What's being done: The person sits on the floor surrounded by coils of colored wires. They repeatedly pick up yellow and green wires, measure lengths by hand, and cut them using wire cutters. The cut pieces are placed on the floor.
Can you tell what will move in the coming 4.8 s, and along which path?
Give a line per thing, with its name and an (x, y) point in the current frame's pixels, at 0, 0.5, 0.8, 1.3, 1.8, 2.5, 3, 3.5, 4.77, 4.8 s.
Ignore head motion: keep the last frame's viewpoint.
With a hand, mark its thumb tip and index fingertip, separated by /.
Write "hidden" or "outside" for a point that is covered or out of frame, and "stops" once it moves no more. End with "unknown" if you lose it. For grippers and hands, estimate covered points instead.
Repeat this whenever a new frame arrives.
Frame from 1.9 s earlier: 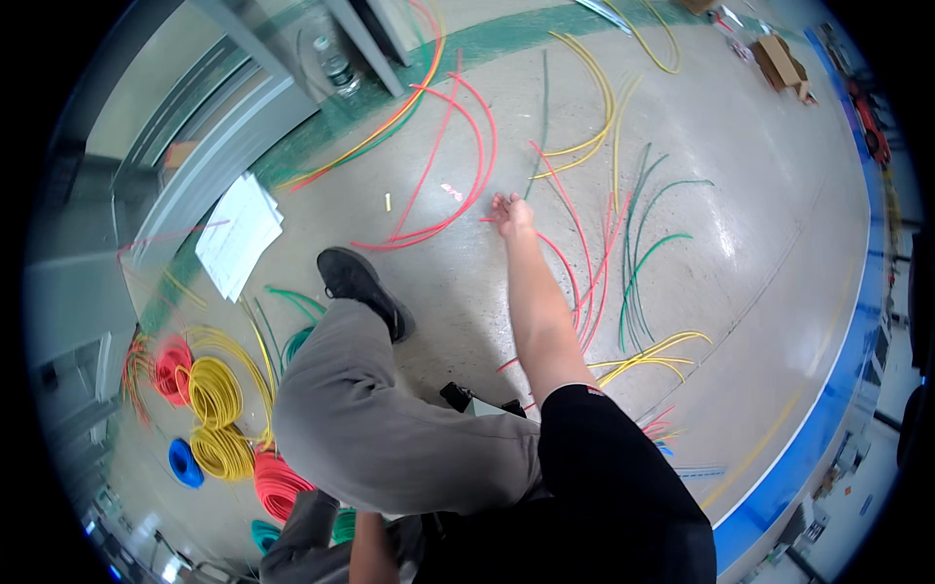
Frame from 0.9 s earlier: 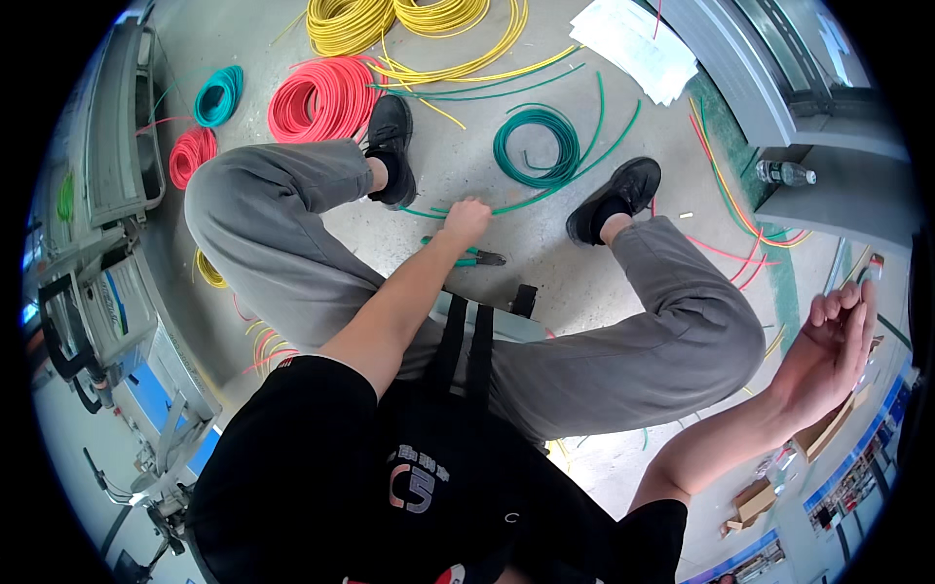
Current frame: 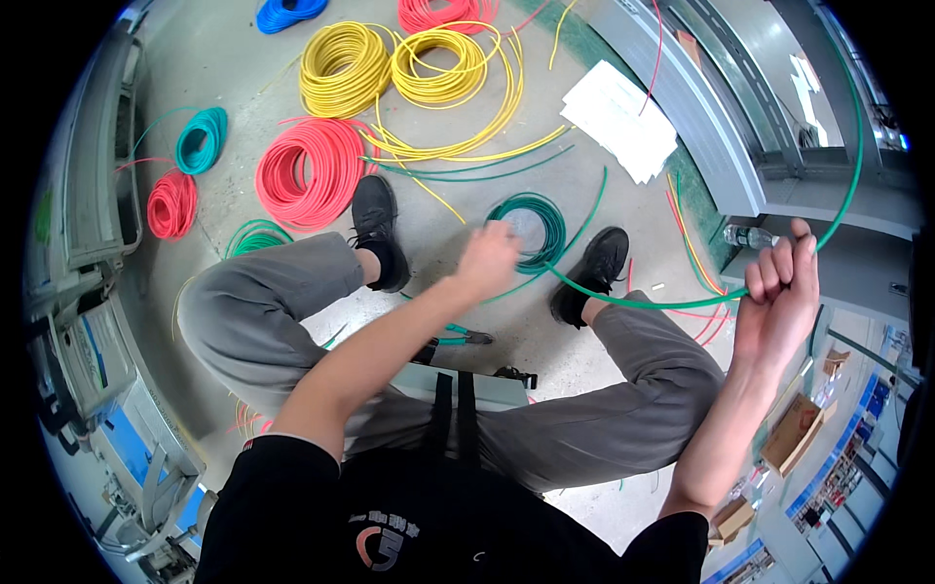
green wire length: (745, 292) (792, 269) (781, 271) (680, 227) (683, 193) (677, 148) (647, 219) (572, 236) (544, 258) (544, 256)
green wire length from coil: hidden hidden hidden (311, 350) (181, 307) (580, 336) (611, 299) (548, 288) (534, 270) (536, 268)
left hand: (510, 260)/(514, 252) (443, 133)/(444, 131) (225, 111)/(231, 105) (311, 353)/(313, 346) (169, 309)/(167, 306) unknown
right hand: (813, 243)/(794, 221) (793, 272)/(772, 264) (794, 244)/(770, 240) (691, 185)/(670, 183) (707, 151)/(674, 140) (661, 210)/(576, 114) (625, 246)/(574, 228) (578, 263)/(553, 247) (566, 236)/(521, 245) (562, 233)/(521, 246)

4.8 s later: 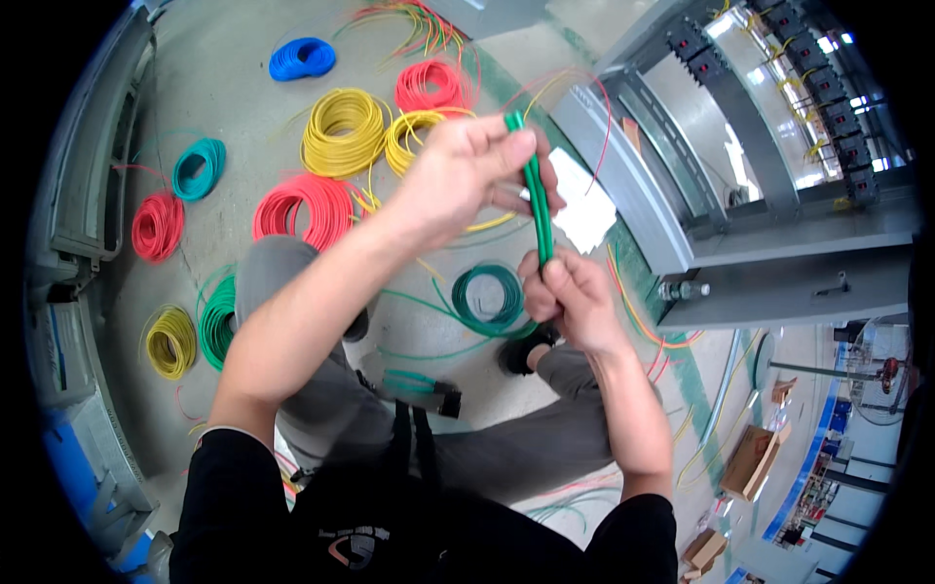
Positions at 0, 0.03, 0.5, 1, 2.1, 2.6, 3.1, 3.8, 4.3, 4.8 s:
green wire length: (548, 263) (547, 262) (606, 248) (621, 244) (642, 295) (642, 334) (634, 321) (546, 176) (614, 229) (588, 242)
green wire length from coil: (542, 270) (543, 269) (601, 252) (615, 247) (635, 299) (638, 336) (630, 324) (538, 182) (608, 232) (584, 246)
left hand: (533, 127)/(552, 151) (532, 123)/(551, 146) (548, 279)/(554, 259) (571, 272)/(586, 254) (605, 309)/(620, 293) (570, 343)/(584, 331) (573, 332)/(594, 317) (610, 53)/(614, 67) (612, 196)/(598, 213) (477, 298)/(482, 292)
right hand: (555, 255)/(525, 265) (553, 253)/(525, 265) (707, 183)/(691, 177) (701, 191)/(697, 186) (702, 252)/(683, 244) (754, 280)/(732, 243) (740, 246)/(721, 224) (547, 192)/(518, 203) (648, 191)/(632, 193) (616, 202)/(607, 202)

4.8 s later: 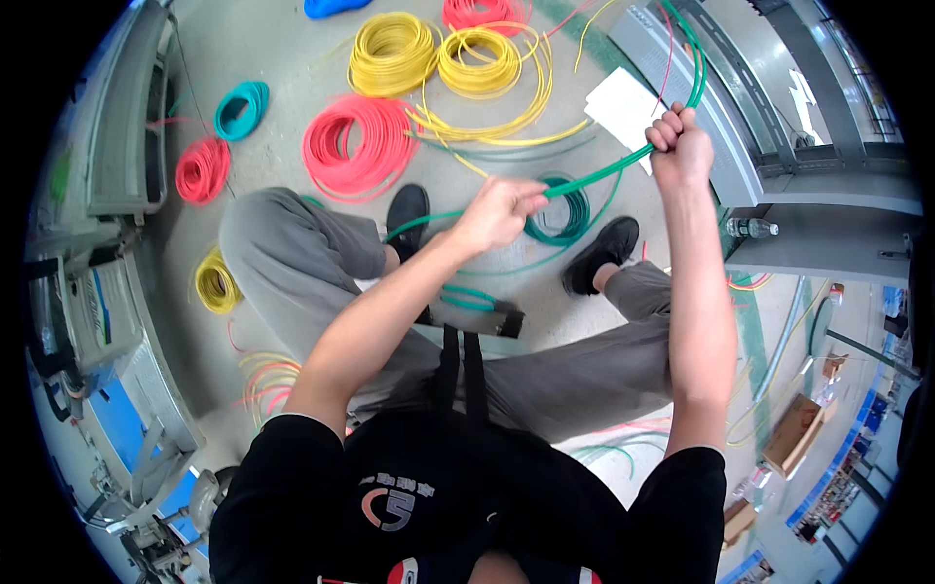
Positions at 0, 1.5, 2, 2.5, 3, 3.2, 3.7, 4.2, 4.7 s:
green wire length: (657, 143) (630, 230) (636, 233) (633, 225) (637, 224) (637, 225) (635, 221) (689, 188) (671, 256)
green wire length from coil: (653, 147) (624, 232) (630, 234) (627, 226) (631, 225) (633, 225) (632, 222) (687, 196) (648, 260)
green-handled wire cutters: (476, 301) (509, 294) (509, 284) (504, 262) (493, 262) (497, 264) (497, 275) (506, 291) (493, 302)
left hand: (539, 198)/(544, 193) (528, 313)/(527, 295) (534, 318)/(525, 268) (539, 279)/(525, 231) (520, 266)/(510, 214) (525, 267)/(517, 213) (540, 277)/(545, 265) (514, 301)/(504, 299) (576, 265)/(573, 244)
right hand: (684, 106)/(674, 106) (579, 239)/(567, 229) (582, 245)/(569, 236) (575, 234)/(563, 225) (577, 230)/(566, 222) (577, 230)/(567, 222) (573, 229)/(562, 217) (724, 122)/(708, 111) (828, 213)/(810, 186)

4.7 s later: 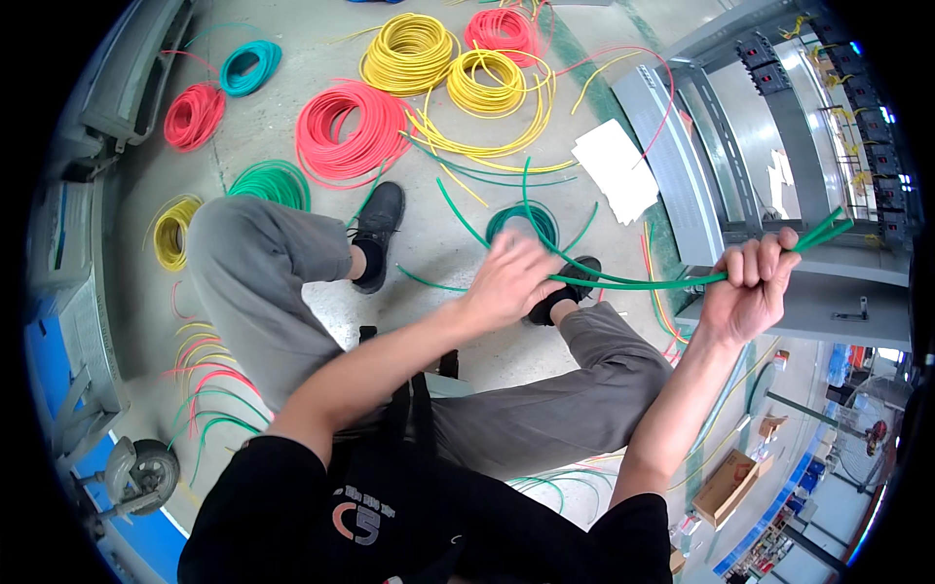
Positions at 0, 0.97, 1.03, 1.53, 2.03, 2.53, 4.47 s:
green wire length: (650, 285) (692, 274) (683, 268) (669, 262) (627, 241) (522, 260) (502, 236)
green wire length from coil: (628, 286) (474, 223) (466, 224) (466, 234) (475, 201) (395, 104) (696, 183)
green-handled wire cutters: (452, 316) (422, 332) stops
left hand: (552, 286)/(554, 264) (463, 232)/(456, 231) (462, 230)/(453, 231) (461, 241)/(452, 244) (474, 209)/(464, 212) (395, 125)/(405, 134) unknown
right hand: (797, 261)/(784, 237) (764, 252)/(750, 232) (771, 255)/(756, 232) (761, 250)/(742, 230) (670, 223)/(659, 207) (452, 282)/(446, 275) (688, 188)/(664, 163)

